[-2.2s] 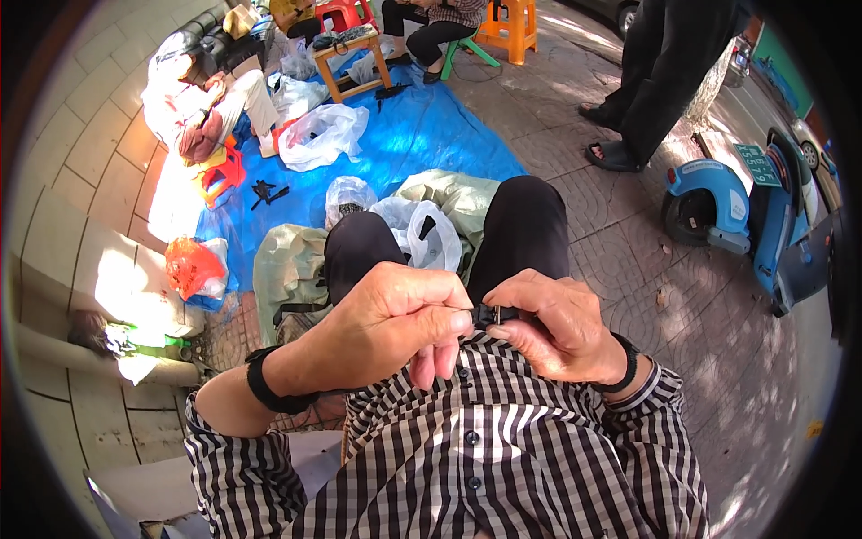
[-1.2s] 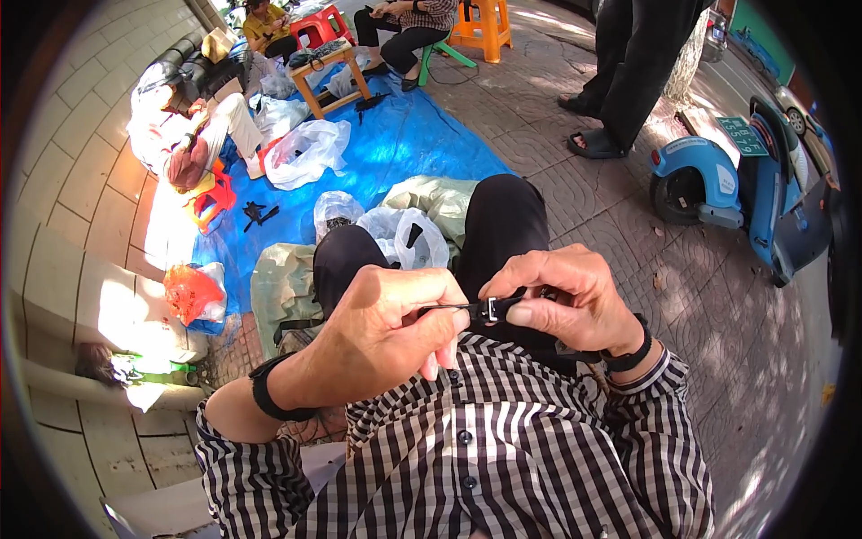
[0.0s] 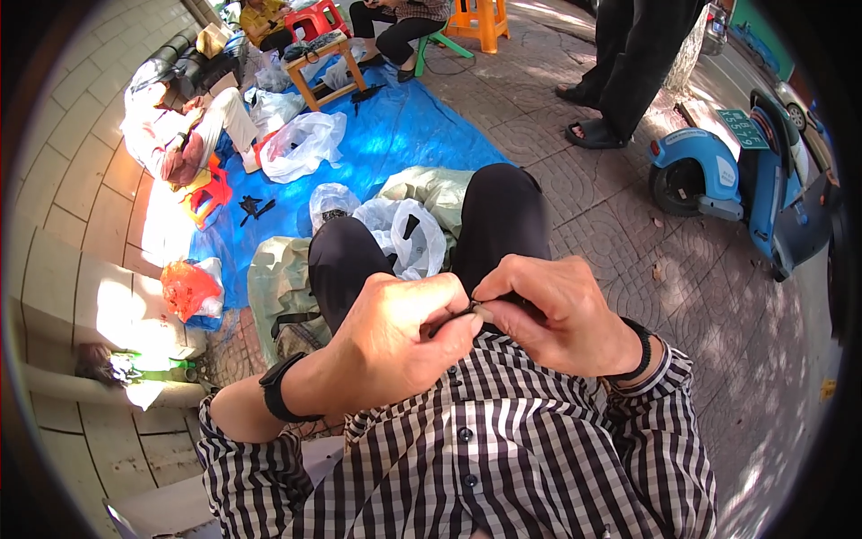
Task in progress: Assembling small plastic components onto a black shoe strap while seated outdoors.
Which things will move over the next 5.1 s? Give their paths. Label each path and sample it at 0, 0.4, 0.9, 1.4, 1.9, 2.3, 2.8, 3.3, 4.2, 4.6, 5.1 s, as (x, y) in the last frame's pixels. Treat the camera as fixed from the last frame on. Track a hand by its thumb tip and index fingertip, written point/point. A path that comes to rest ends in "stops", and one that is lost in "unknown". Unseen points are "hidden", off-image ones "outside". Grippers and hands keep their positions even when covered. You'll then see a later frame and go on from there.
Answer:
black shoe strap with metal buckle: (474, 307) (482, 304) (468, 310) (482, 333) (476, 338) (458, 364) (454, 379) (464, 353) (458, 333) (451, 292) (480, 294)
left hand: (467, 319)/(456, 329) (460, 305)/(457, 327) (471, 319)/(462, 310) (468, 327)/(467, 325) (467, 350)/(466, 334) (474, 374)/(466, 358) (463, 391)/(461, 375) (444, 366)/(429, 362) (430, 337)/(437, 329) (433, 290)/(427, 301) (453, 292)/(456, 307)
right hand: (488, 310)/(492, 297) (486, 326)/(480, 286) (475, 333)/(477, 295) (489, 350)/(493, 321) (493, 341)/(493, 323) (484, 359)/(489, 346) (481, 378)/(485, 362) (462, 363)/(477, 353) (489, 342)/(494, 325) (586, 244)/(586, 228) (483, 311)/(480, 272)

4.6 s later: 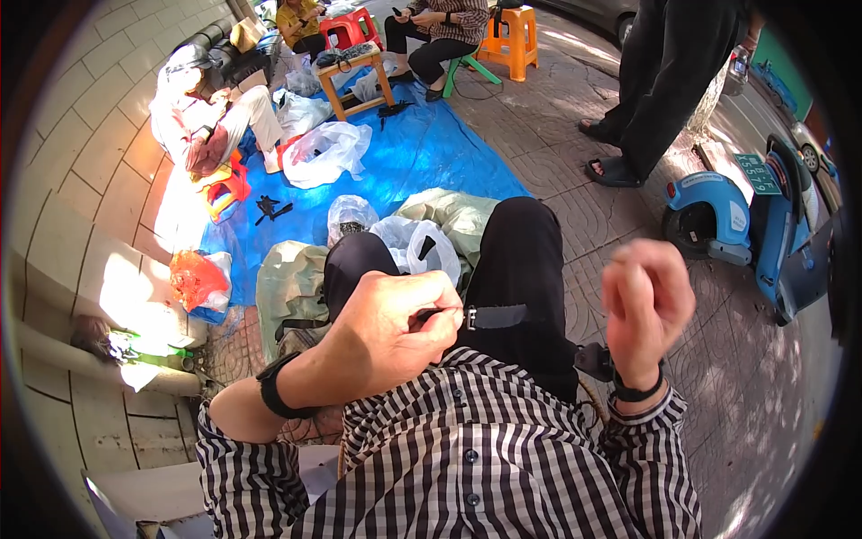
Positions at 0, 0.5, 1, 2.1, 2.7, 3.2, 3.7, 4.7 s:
black shoe strap with metal buckle: (473, 318) (502, 323) (520, 319) (499, 324) (505, 331) (498, 331) (490, 337) (492, 338)
left hand: (455, 314)/(449, 325) (477, 318)/(478, 333) (493, 310)/(498, 323) (487, 322)/(479, 330) (488, 326)/(484, 334) (485, 324)/(477, 330) (474, 330)/(473, 327) (478, 342)/(468, 364)
right hand: (606, 283)/(607, 269) (502, 339)/(505, 301) (524, 329)/(530, 296) (504, 331)/(506, 303) (506, 345)/(508, 319) (501, 345)/(500, 317) (507, 344)/(501, 325) (501, 342)/(509, 336)

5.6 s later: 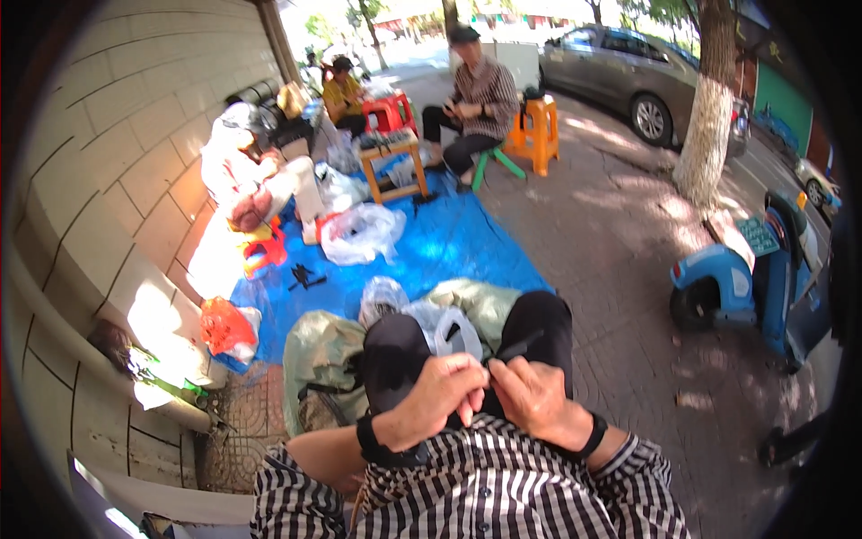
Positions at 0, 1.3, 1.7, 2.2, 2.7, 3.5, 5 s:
black shoe strap with metal buckle: (490, 367) (483, 363) (491, 377) (495, 389) (479, 380) (487, 372) (495, 369)
left hand: (484, 374)/(483, 389) (481, 380)/(481, 387) (486, 393)/(488, 399) (487, 408)/(505, 400) (476, 396)/(491, 392) (486, 383)/(489, 388) (495, 382)/(487, 381)
right hand: (501, 383)/(494, 363) (512, 355)/(501, 354) (496, 368)/(490, 383) (508, 359)/(515, 378) (517, 348)/(512, 353) (502, 372)/(493, 370) (515, 366)/(506, 360)

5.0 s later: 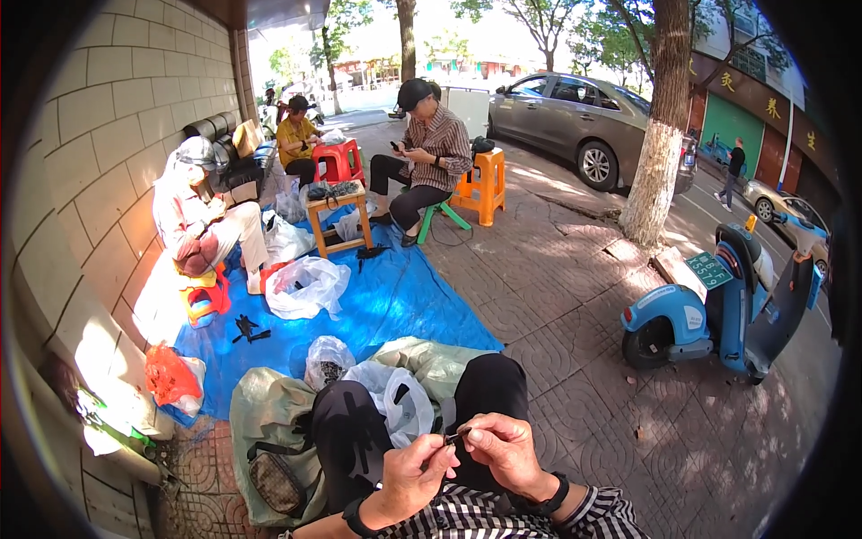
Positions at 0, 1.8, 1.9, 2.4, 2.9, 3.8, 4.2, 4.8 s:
black shoe strap with metal buckle: (453, 438) (449, 434) (451, 436) (447, 441) (449, 456) (454, 484) (451, 478) (446, 454)
left hand: (454, 450)/(445, 449) (446, 443)/(443, 444) (447, 445)/(443, 444) (460, 453)/(445, 457) (450, 469)/(440, 467) (454, 503)/(449, 490) (452, 497)/(447, 491) (442, 466)/(443, 469)
right hand: (473, 434)/(463, 429) (465, 422)/(461, 424) (465, 422)/(456, 424) (461, 445)/(452, 437) (463, 467)/(455, 446) (467, 484)/(467, 487) (464, 455)/(466, 462) (447, 446)/(451, 446)

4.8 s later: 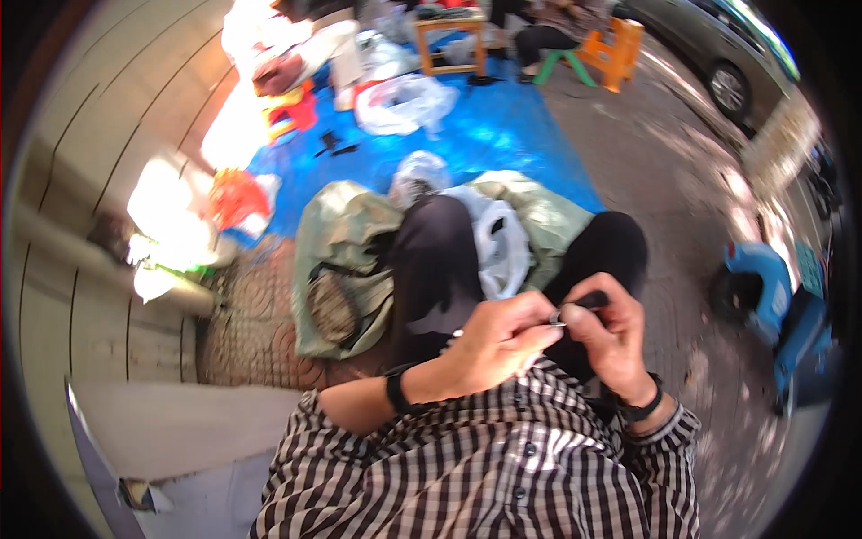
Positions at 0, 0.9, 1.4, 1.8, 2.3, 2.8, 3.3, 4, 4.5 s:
black shoe strap with metal buckle: (563, 315) (389, 273) (406, 286) hidden hidden hidden hidden hidden hidden
left hand: (553, 329)/(551, 332) (371, 269)/(370, 267) (395, 263)/(394, 262) (444, 234)/(449, 228) (410, 221)/(412, 217) (418, 229)/(420, 229) (445, 212)/(450, 208) (452, 275)/(461, 266) (438, 216)/(438, 222)
right hand: (568, 306)/(572, 307) (556, 254)/(551, 238) (518, 218)/(516, 213) (532, 225)/(530, 221) (533, 227)/(532, 224) (535, 206)/(513, 223) (535, 208)/(518, 221) (518, 215)/(506, 222) (523, 208)/(512, 215)

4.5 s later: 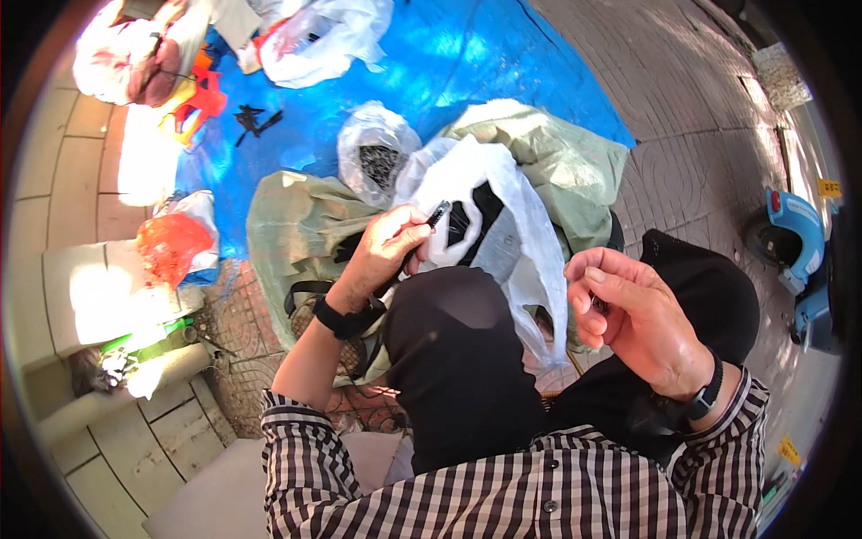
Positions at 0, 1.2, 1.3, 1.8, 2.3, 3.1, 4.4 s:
black shoe strap: (431, 222) (601, 471) (610, 466) (641, 427) (659, 409) (650, 399) (657, 408)
small metal buckle: (598, 306) hidden hidden (698, 405) (693, 428) hidden (709, 438)
left hand: (427, 229)/(429, 236) (463, 469)/(477, 443) (460, 533)/(455, 534) (608, 463)/(603, 453) (633, 452)/(632, 425) (632, 415)/(628, 409) (634, 437)/(634, 421)
right hand: (596, 265)/(575, 275) (674, 466)/(647, 473) (671, 460)/(651, 464) (730, 374)/(707, 379) (685, 429)/(705, 404) (641, 412)/(660, 394) (707, 444)/(716, 428)

